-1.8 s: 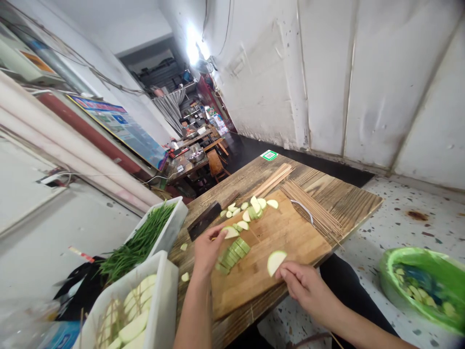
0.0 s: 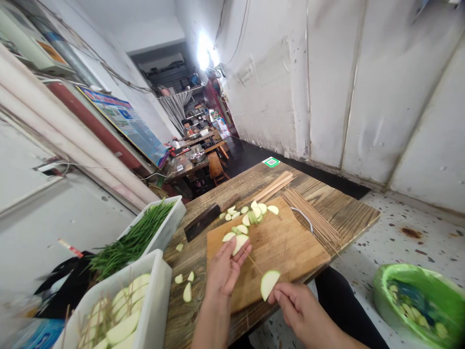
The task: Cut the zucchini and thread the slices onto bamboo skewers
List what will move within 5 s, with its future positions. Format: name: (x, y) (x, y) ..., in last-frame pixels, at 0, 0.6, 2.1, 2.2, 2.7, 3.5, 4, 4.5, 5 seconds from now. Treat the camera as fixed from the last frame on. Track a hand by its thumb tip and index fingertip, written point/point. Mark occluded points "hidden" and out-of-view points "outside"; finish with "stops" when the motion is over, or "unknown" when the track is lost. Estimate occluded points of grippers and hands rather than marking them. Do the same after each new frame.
bamboo skewer: (259, 270) (260, 268) (260, 268) (261, 271) (264, 269) (266, 269) (266, 267) (272, 259) (287, 247)
half-moon zucchini slice: (269, 283) (268, 281) (270, 281) (271, 286) (273, 280) (276, 282) (275, 278) (275, 263) (290, 250)
half-moon zucchini slice: (240, 243) (244, 244) (246, 243) (242, 242) (247, 244) (250, 245) (252, 244) (267, 251) (280, 239)
left hand: (235, 241)/(237, 238) (239, 241)/(241, 238) (240, 241)/(243, 238) (239, 241)/(241, 238) (243, 241)/(245, 238) (245, 244)/(246, 239) (250, 242)/(250, 239) (264, 245)/(269, 243) (229, 245)/(227, 238)
right hand: (274, 291)/(270, 309) (273, 288)/(271, 306) (273, 293)/(273, 309) (273, 295)/(274, 312) (278, 290)/(281, 312) (281, 292)/(284, 313) (278, 286)/(280, 307) (278, 272)/(277, 289) (302, 256)/(298, 263)

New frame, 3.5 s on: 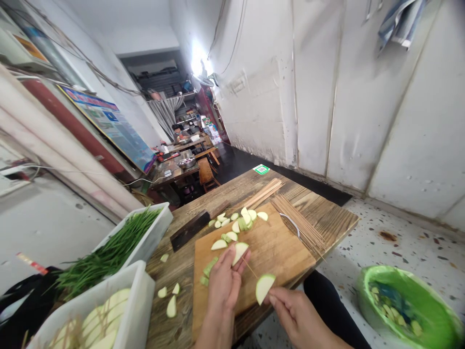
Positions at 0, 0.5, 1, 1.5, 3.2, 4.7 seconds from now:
bamboo skewer: (254, 274) (255, 272) (261, 264) (275, 252) (272, 261) (258, 283)
half-moon zucchini slice: (264, 287) (264, 283) (263, 268) (278, 254) (275, 266) (261, 289)
half-moon zucchini slice: (240, 251) (242, 250) (256, 256) (269, 244) (267, 255) (251, 276)
left hand: (234, 250)/(235, 245) (240, 248)/(239, 245) (253, 250)/(258, 249) (218, 252)/(216, 245) (232, 248)/(224, 231) (221, 247)/(228, 235)
right hand: (269, 296)/(272, 317) (266, 290)/(268, 312) (266, 277)/(265, 294) (289, 259)/(286, 267) (279, 271)/(278, 286) (265, 296)/(265, 314)

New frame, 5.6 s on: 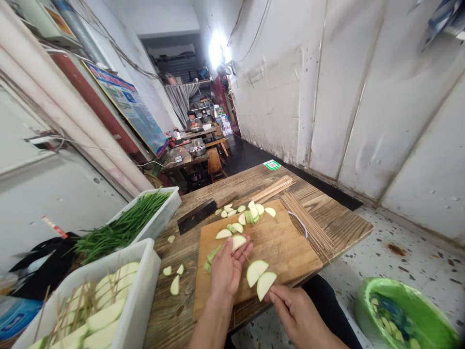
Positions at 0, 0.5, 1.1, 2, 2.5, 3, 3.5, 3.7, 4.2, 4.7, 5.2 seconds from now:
bamboo skewer: (262, 278) (262, 275) (265, 262) (270, 263) (261, 275) (260, 277) (261, 276) (263, 277) (264, 274) stops
half-moon zucchini slice: (265, 284) (266, 280) (269, 267) (274, 269) (265, 282) (264, 282) (265, 283) (267, 284) (268, 280) stops
half-moon zucchini slice: (256, 271) (257, 267) (262, 255) (265, 256) (255, 269) (255, 269) (256, 270) (258, 270) stops
half-moon zucchini slice: (238, 242) (244, 242) (255, 243) (257, 245) (246, 256) (245, 259) (247, 258) (249, 258) stops
half-moon zucchini slice: (223, 234) (223, 234) (223, 234) (224, 230) (229, 236) (233, 239) (235, 239) (239, 241) (246, 242) (242, 238) (243, 239)
left hand: (234, 239)/(239, 235) (240, 239)/(244, 237) (244, 241)/(248, 235) (227, 233)/(224, 227) (228, 233)/(229, 232) (232, 235)/(234, 232) (233, 235)/(236, 233) (236, 235)/(239, 233) (246, 236)/(249, 237) (242, 232)/(243, 232) (242, 232)/(245, 234)
right hand: (272, 295)/(270, 311) (270, 288)/(271, 306) (274, 276)/(270, 290) (278, 279)/(277, 295) (272, 292)/(268, 308) (270, 292)/(269, 309) (271, 294)/(268, 308) (271, 295)/(270, 310) (274, 291)/(272, 306) (274, 294)/(271, 307) (276, 295)/(274, 309)

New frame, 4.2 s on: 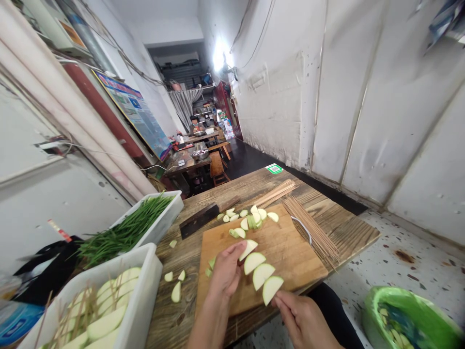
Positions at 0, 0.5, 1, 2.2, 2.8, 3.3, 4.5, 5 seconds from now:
bamboo skewer: (267, 282) (268, 284) (269, 284) (265, 255) (264, 254) (267, 256) (269, 261) (274, 262)
half-moon zucchini slice: (272, 289) (273, 291) (275, 290) (267, 262) (269, 260) (272, 261) (272, 270) (277, 270)
half-moon zucchini slice: (262, 274) (262, 276) (264, 276) (262, 250) (260, 249) (264, 250) (266, 252) (271, 252)
half-moon zucchini slice: (254, 262) (253, 263) (255, 264) (254, 237) (253, 237) (258, 239) stops
half-moon zucchini slice: (248, 248) (245, 244) (245, 245) (250, 226) (250, 226) (254, 230) stops
left hand: (249, 242)/(251, 242) (245, 238)/(246, 238) (244, 238)/(247, 240) (253, 246)/(262, 245) (262, 252)/(267, 252) (269, 252)/(270, 252) (262, 242)/(265, 242) (267, 244)/(270, 245)
right hand: (277, 301)/(276, 317) (278, 303)/(275, 318) (280, 305)/(278, 320) (271, 274)/(265, 283) (269, 275)/(263, 279) (274, 280)/(265, 285) (275, 283)/(279, 301) (280, 282)/(285, 301)

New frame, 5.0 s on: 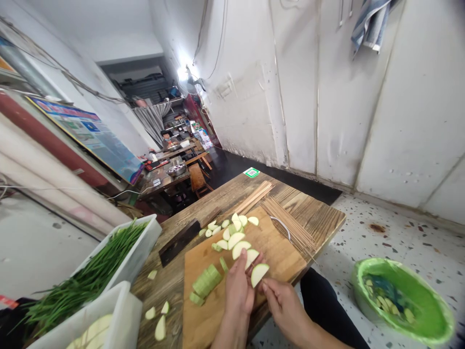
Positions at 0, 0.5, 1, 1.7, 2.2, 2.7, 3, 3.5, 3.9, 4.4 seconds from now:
bamboo skewer: (255, 267) (256, 263) (254, 273) (255, 270) (253, 276) (254, 271) (254, 275) (254, 286) (256, 286) (256, 283)
half-moon zucchini slice: (259, 273) (259, 268) (257, 279) (258, 276) (257, 282) (259, 276) (258, 280) (258, 292) (261, 292) (261, 288)
half-moon zucchini slice: (251, 257) (254, 257) (249, 267) (251, 264) (248, 271) (250, 265) (249, 269) (248, 281) (251, 280) (251, 277)
half-moon zucchini slice: (240, 248) (242, 243) (241, 251) (246, 253) (240, 260) (241, 256) (242, 258) (238, 271) (240, 268) (240, 266)
half-moon zucchini slice: (235, 239) (238, 234) (232, 243) (233, 241) (232, 246) (235, 246) (235, 247) (223, 248) (225, 247) (228, 247)
left hand: (248, 250)/(251, 250) (249, 248)/(256, 249) (237, 244)/(243, 244) (241, 245)/(248, 246) (228, 243)/(232, 239) (226, 243)/(238, 239) (236, 245)/(239, 242) (224, 247)/(228, 243) (224, 248)/(227, 240) (225, 248)/(231, 240)
right hand: (262, 285)/(269, 303) (264, 279)/(265, 297) (262, 290)/(269, 309) (262, 288)/(271, 306) (262, 294)/(269, 311) (264, 287)/(271, 303) (262, 291)/(265, 308) (263, 304)/(262, 318) (265, 304)/(270, 322) (264, 301)/(267, 319)

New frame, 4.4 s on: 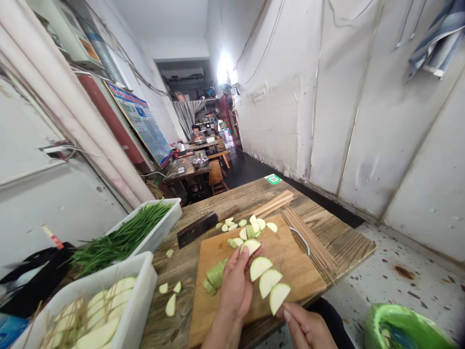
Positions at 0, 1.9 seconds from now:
bamboo skewer: (275, 290) outside
half-moon zucchini slice: (279, 297) outside
half-moon zucchini slice: (270, 282) outside
half-moon zucchini slice: (260, 268) outside
half-moon zucchini slice: (251, 246) (72, 335)
left hand: (250, 246)/(254, 240) outside

